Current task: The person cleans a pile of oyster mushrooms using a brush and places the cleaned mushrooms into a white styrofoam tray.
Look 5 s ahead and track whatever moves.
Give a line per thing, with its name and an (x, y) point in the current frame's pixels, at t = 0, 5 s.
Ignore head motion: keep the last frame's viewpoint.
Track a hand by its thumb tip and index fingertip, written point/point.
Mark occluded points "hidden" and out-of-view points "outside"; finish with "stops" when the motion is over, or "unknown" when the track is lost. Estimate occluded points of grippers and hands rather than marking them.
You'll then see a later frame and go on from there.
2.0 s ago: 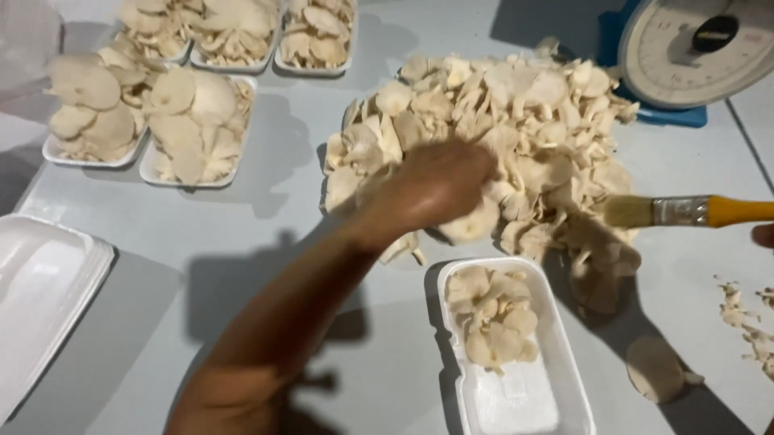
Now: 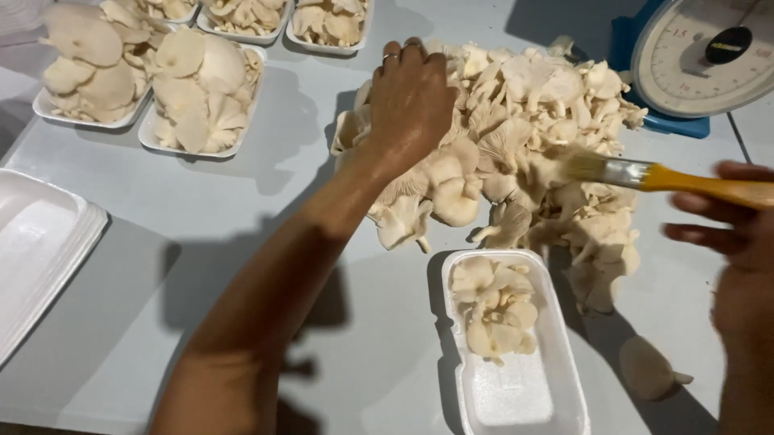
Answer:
yellow-handled brush: (671, 179) (695, 206)
left hand: (454, 88)/(438, 71) (523, 129)/(549, 114)
right hand: outside/(745, 170) outside/(754, 183)

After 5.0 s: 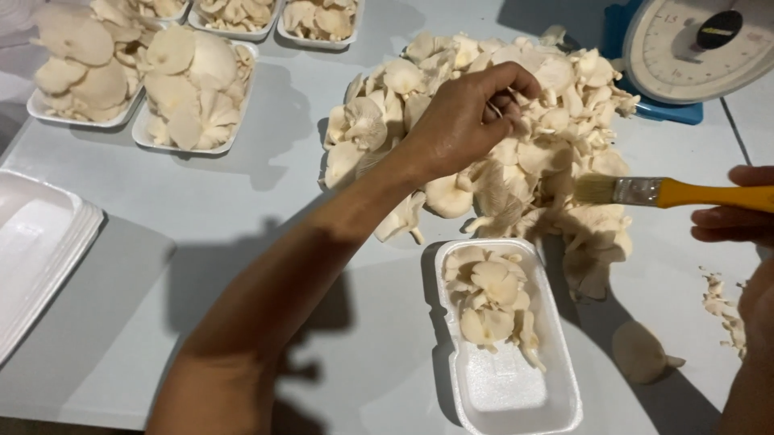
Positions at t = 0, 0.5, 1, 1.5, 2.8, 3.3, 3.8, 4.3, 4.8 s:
yellow-handled brush: (683, 193) (692, 192) (695, 190) (684, 194) (681, 195) (682, 196) (707, 197) (710, 199) (724, 198)
small oyster mushroom piece: (518, 101) (544, 269) (535, 279) (527, 289) stops
left hand: (510, 120)/(535, 105) (546, 263)/(548, 266) (523, 268)/(520, 289) (483, 134)/(504, 132) (504, 241)/(502, 259) (517, 250)/(511, 266) (480, 137)/(498, 154) (534, 120)/(538, 123) (557, 171)/(563, 174)
right hand: outside/(742, 169) outside/(743, 170) outside/(741, 169) outside/(732, 171) outside/(729, 172) outside/(727, 173) outside/(773, 167) outside outside

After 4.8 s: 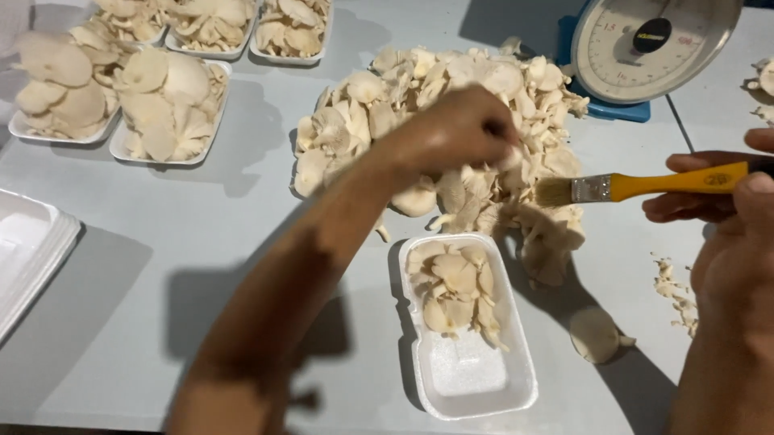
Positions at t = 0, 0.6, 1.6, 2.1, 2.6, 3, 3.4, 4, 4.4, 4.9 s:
yellow-handled brush: (651, 185) (622, 192) (613, 203) (612, 222) (614, 241) (591, 222) (592, 221) (569, 229) (595, 222) (577, 220)
white styrofoam tray: (467, 325) (467, 325) (467, 325) (465, 324) (445, 325) stops
left hand: (501, 166)/(506, 169) (462, 289)/(466, 307) (483, 295)/(463, 316) (389, 237)/(399, 245) (426, 224)/(426, 245) (437, 257)/(466, 270) (439, 268)/(425, 271) (405, 248)/(408, 259) (401, 219)/(431, 236) (418, 250)/(456, 267)
right hand: (752, 172)/(742, 138) (696, 181)/(691, 145) (705, 174)/(685, 148) (675, 186)/(652, 159) (671, 195)/(648, 172) (656, 195)/(631, 164) (660, 188)/(638, 161) (621, 200)/(596, 178) (660, 185)/(633, 162) (635, 193)/(609, 170)

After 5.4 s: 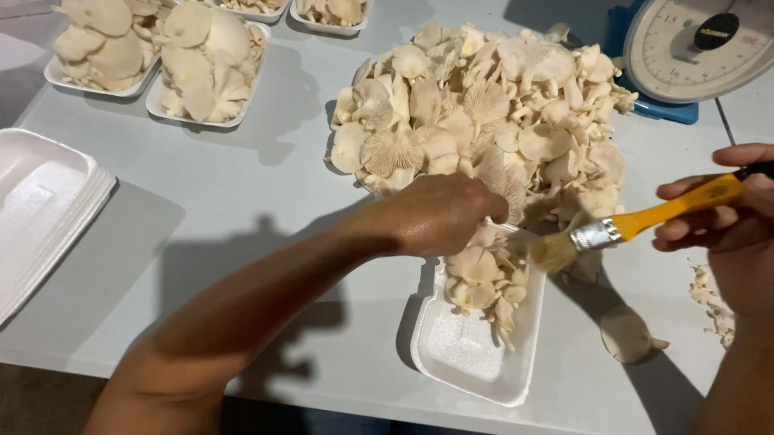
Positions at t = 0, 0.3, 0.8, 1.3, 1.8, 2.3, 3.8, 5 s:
yellow-handled brush: (656, 215) (646, 241) (628, 233) (615, 223) (650, 217) (663, 210) (708, 200) (667, 207)
left hand: (468, 218)/(500, 229) (450, 207)/(460, 225) (442, 205)/(453, 228) (440, 200)/(458, 222) (480, 233)/(492, 248) (518, 279)/(488, 292) (515, 146)/(505, 134) (472, 126)/(478, 105)
right hand: (744, 176)/(716, 157) (707, 196)/(671, 179) (694, 204)/(661, 175) (687, 205)/(659, 179) (762, 191)/(724, 165) (767, 187)/(735, 160) outside (753, 170)/(738, 149)

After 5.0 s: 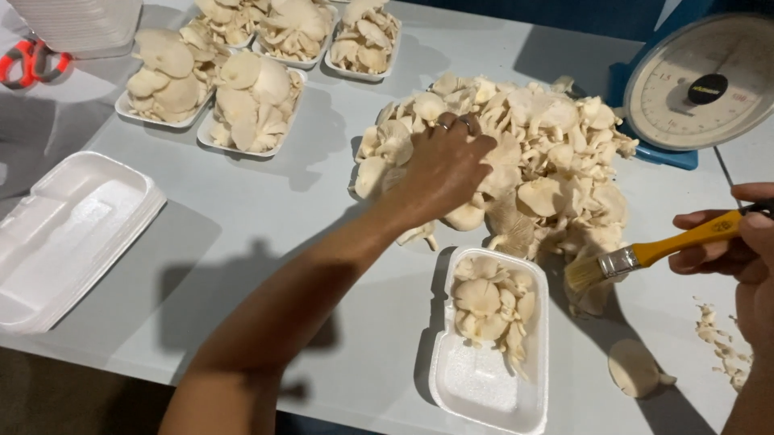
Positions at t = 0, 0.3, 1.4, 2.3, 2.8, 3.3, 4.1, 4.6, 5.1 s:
yellow-handled brush: (669, 245) (659, 247) (667, 246) (649, 248) (679, 248) (723, 271) (687, 225) (700, 237) (694, 236)
round-capped oyster mushroom: hidden (501, 148) (494, 261) (494, 272) (495, 270) (495, 270) (495, 270) hidden hidden
left hand: (485, 164)/(490, 145) (464, 182)/(501, 164) (493, 252)/(501, 251) (494, 261)/(507, 266) (493, 227)/(508, 237) (485, 193)/(496, 218) (511, 208)/(509, 214) (517, 228)/(521, 247) (551, 212)/(558, 218)
right hand: (746, 214)/(732, 194) (728, 215)/(714, 194) (744, 215)/(729, 190) (710, 223)/(688, 195) (763, 214)/(750, 191) (759, 215)/(738, 235) (772, 209)/(754, 191) outside outside/(768, 187)

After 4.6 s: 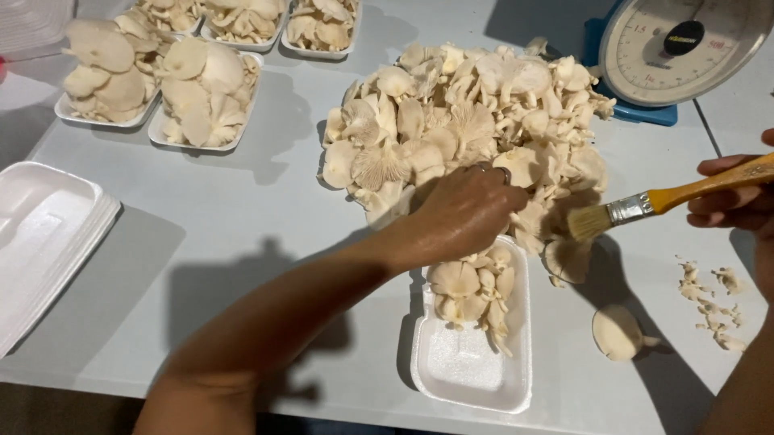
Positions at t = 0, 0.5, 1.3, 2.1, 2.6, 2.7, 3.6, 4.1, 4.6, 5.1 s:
yellow-handled brush: (680, 196) (674, 195) (671, 195) (617, 205) (621, 204) (636, 201) (654, 202) (642, 203) (633, 208) (620, 211)
fan-shaped oyster mushroom: (532, 215) (540, 212) (509, 280) (509, 280) (505, 251) (506, 246) (497, 258) (484, 259) stops
left hand: (494, 203)/(499, 222) (526, 184)/(534, 190) (547, 224)/(527, 257) (499, 257)/(511, 262) (517, 248)/(517, 238) (521, 241)/(520, 230) (508, 244)/(508, 244) (485, 226)/(487, 244) (472, 201)/(478, 219) (437, 233)/(439, 238)
right hand: outside/(755, 134) (770, 159)/(746, 138) (766, 176)/(743, 135) (680, 178)/(655, 157) (684, 177)/(659, 156) (706, 174)/(681, 151) (750, 162)/(717, 145) (720, 170)/(699, 150) (706, 176)/(686, 154) (686, 177)/(661, 156)

